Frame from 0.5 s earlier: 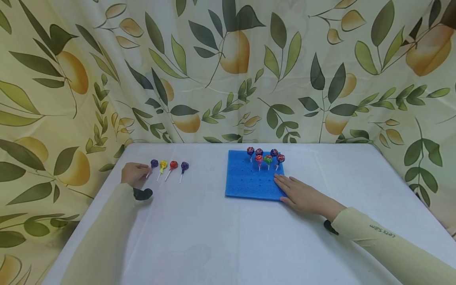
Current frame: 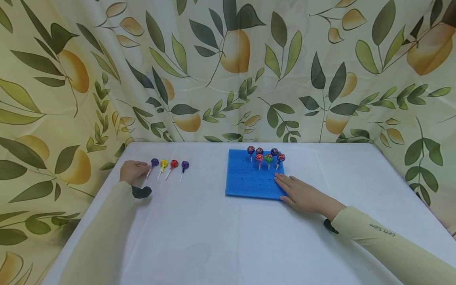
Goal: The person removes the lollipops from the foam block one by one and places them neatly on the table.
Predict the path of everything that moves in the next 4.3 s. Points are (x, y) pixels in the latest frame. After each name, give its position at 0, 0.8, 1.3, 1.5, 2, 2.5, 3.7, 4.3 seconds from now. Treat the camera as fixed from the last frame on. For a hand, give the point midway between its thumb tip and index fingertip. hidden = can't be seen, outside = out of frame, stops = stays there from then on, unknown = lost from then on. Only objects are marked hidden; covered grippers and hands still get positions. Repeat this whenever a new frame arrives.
left hand: (157, 166) (191, 143) (234, 148) (246, 152) (260, 159) (267, 160) (269, 160) (261, 155)

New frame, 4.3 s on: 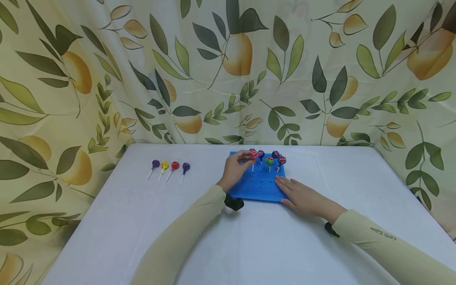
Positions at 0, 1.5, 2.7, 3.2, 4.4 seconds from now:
pink lollipop: (254, 157) (161, 168) (143, 187) stops
left hand: (262, 157) (170, 169) (150, 189) (151, 191) (153, 174)

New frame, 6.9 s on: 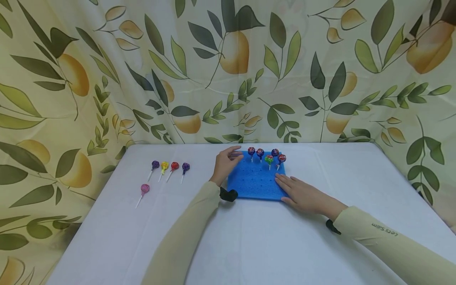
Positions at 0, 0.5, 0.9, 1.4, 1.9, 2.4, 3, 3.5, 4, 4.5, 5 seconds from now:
purple lollipop: (252, 153) (252, 153) (252, 152) (252, 152) (252, 152) (250, 149) (233, 147) (214, 150) (203, 157) (202, 171) (197, 168)
left hand: (250, 151) (260, 152) (261, 153) (260, 154) (261, 154) (259, 151) (242, 149) (224, 155) (213, 161) (206, 167) (202, 168)

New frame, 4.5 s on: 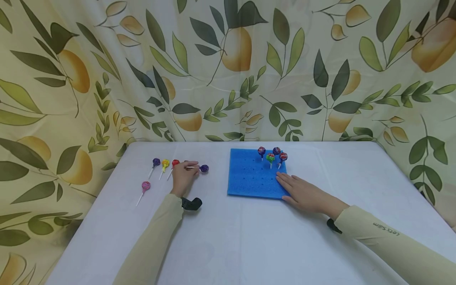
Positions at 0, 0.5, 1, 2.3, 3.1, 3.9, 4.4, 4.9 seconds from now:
left hand: (207, 166) (203, 166) (205, 169) (204, 170) (207, 164) (247, 155) (260, 149) (269, 152)

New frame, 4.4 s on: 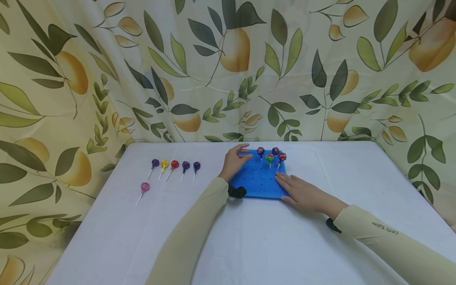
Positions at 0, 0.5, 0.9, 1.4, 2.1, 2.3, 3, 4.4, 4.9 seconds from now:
purple lollipop: (260, 152) (260, 152) (260, 152) (261, 152) (256, 145) (255, 145) (247, 144) (181, 165) (167, 171)
left hand: (259, 150) (267, 152) (268, 153) (269, 154) (265, 148) (264, 148) (255, 147) (189, 169) (175, 176)

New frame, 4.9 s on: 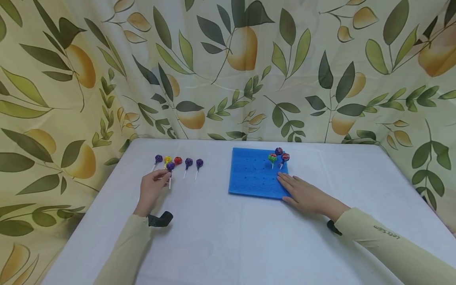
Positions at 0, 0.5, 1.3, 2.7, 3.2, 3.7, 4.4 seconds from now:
purple lollipop: (170, 168) (159, 175) (158, 180) (159, 181) (159, 182) (159, 182) hidden
left hand: (178, 173) (167, 179) (164, 185) (162, 189) (161, 190) (160, 182) (184, 169)

